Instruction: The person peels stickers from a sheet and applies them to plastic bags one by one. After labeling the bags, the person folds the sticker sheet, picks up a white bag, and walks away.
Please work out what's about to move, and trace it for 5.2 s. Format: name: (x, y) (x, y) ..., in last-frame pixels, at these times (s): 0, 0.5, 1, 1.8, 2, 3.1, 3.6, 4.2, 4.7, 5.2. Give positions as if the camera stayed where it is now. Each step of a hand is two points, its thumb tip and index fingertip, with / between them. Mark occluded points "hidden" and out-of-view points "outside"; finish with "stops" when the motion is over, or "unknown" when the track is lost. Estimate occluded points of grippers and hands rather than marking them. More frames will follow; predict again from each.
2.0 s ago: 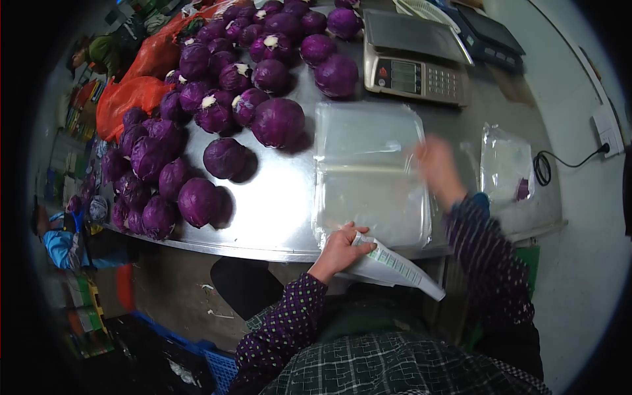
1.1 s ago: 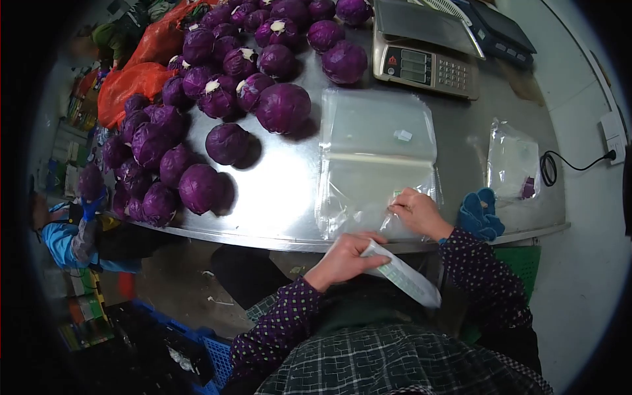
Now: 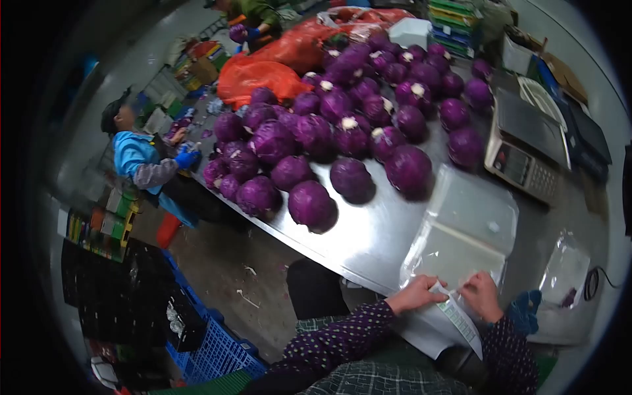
white sticker sheet: (444, 322) (450, 319) (449, 309) (439, 311) (440, 316) (445, 328) (446, 324) (444, 326) (446, 324) (448, 323)
clear plastic bag: (452, 262) (485, 210) (473, 208) (473, 208) (473, 208) (473, 208) hidden hidden hidden hidden
clear plastic bag: hidden hidden (466, 263) (466, 263) (466, 263) (453, 270) (477, 210) (477, 210) hidden hidden
clear plastic bag: hidden hidden hidden hidden hidden hidden (456, 267) (453, 268) (504, 223) (477, 210)
left hand: (446, 298)/(445, 288) (441, 291)/(441, 284) (435, 270)/(432, 272) (423, 267)/(422, 264) (426, 272)/(425, 269) (443, 313)/(441, 308) (441, 297)/(440, 293) (449, 307)/(444, 303) (443, 298)/(437, 293) (444, 295)/(442, 287)
right hand: (460, 295)/(467, 289) (541, 203)/(540, 209) (483, 299)/(490, 285) (471, 295)/(474, 282) (454, 300)/(456, 289) (453, 287)/(461, 284) (475, 266)/(483, 262) (463, 280)/(464, 282) (528, 221)/(529, 218) (461, 290)/(472, 279)

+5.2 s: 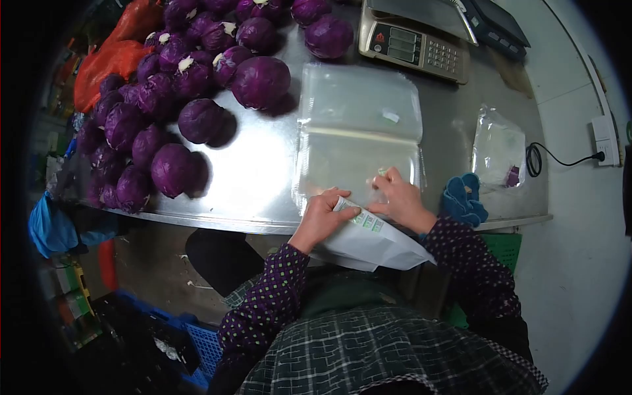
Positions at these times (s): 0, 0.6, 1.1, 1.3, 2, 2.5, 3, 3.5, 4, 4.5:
white sticker sheet: (375, 242) (372, 245) (375, 246) (375, 246) (374, 247) (362, 230) (353, 244) (353, 244) (367, 246) (372, 244)
clear plastic bag: hidden hidden hidden hidden hidden (361, 175) (361, 175) (361, 175) (361, 175) (416, 109)
left hand: (355, 212)/(350, 202) (360, 216)/(353, 214) (358, 216)/(352, 212) (359, 215)/(354, 212) (359, 215)/(354, 205) (354, 202)/(352, 204) (351, 213)/(345, 220) (355, 212)/(350, 220) (355, 212)/(337, 217) (356, 215)/(339, 221)
right hand: (376, 199)/(384, 182) (375, 186)/(379, 188) (389, 150)/(391, 157) (436, 121)/(440, 114) (423, 97)/(424, 97) (387, 222)/(387, 212) (366, 230)/(368, 216) (366, 227)/(370, 220) (383, 199)/(396, 190) (469, 91)/(469, 89)

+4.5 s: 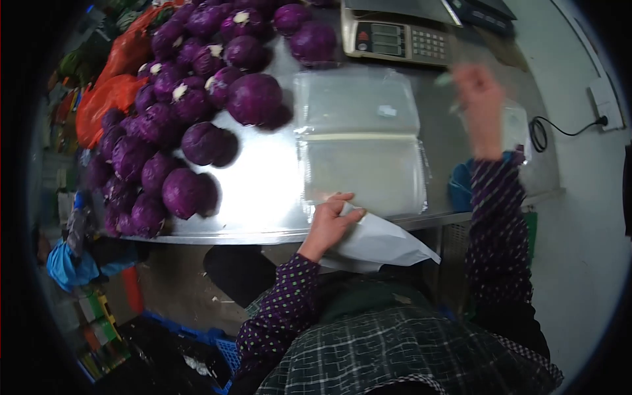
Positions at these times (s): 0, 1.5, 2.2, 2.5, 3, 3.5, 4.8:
white sticker sheet: (380, 242) (381, 240) (389, 256) (385, 248) (382, 240) (370, 233) (383, 258)
left hand: (362, 216)/(345, 223) (365, 214)/(351, 220) (374, 229)/(368, 229) (376, 230)/(371, 226) (363, 211)/(357, 205) (364, 217)/(361, 212) (371, 233)/(353, 237)
right hand: (453, 76)/(453, 74) (446, 62)/(447, 61) (378, 184)/(382, 184) (379, 180)/(383, 184) (378, 172)/(383, 176) (362, 209)/(360, 200) (378, 192)/(380, 190)

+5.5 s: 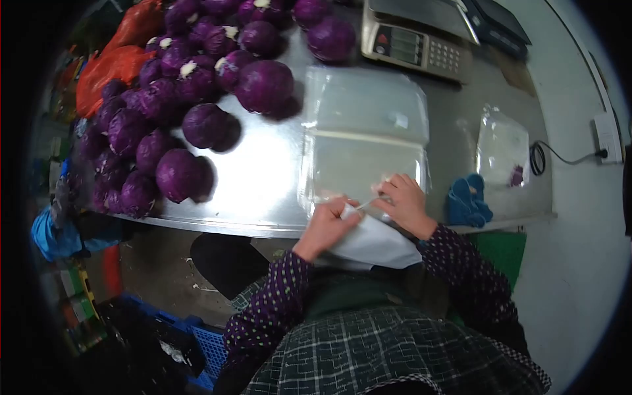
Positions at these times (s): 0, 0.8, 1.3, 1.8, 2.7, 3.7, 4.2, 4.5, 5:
white sticker sheet: (371, 243) (379, 241) (287, 306) (291, 339) (277, 348) hidden hidden hidden hidden
curled white paper scrap: hidden (279, 221) (279, 221) (279, 221) (279, 221) (279, 221) (277, 240) (281, 239) (258, 225)
green leaf scrap: hidden hidden hidden hidden (257, 219) (257, 219) (257, 219) (270, 237) (247, 225)
left hand: (360, 216)/(350, 226) (358, 219)/(357, 220) (220, 301)/(230, 297) (273, 327)/(282, 324) (278, 352)/(270, 344) (284, 275)/(283, 280) (279, 247)/(275, 255) (279, 244)/(279, 247) (251, 232)/(242, 228)

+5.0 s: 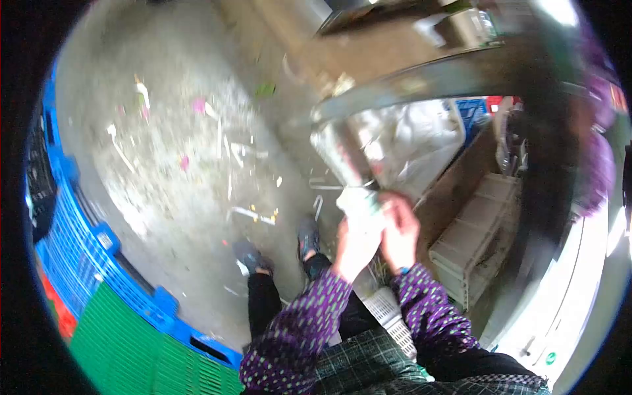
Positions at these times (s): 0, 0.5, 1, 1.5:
left hand: (376, 224)/(364, 200) (482, 383)/(496, 365) (319, 377)/(296, 360) outside/(351, 383)
right hand: (383, 207)/(386, 197) (471, 373)/(460, 377) (538, 354)/(530, 360) (560, 333)/(554, 337)

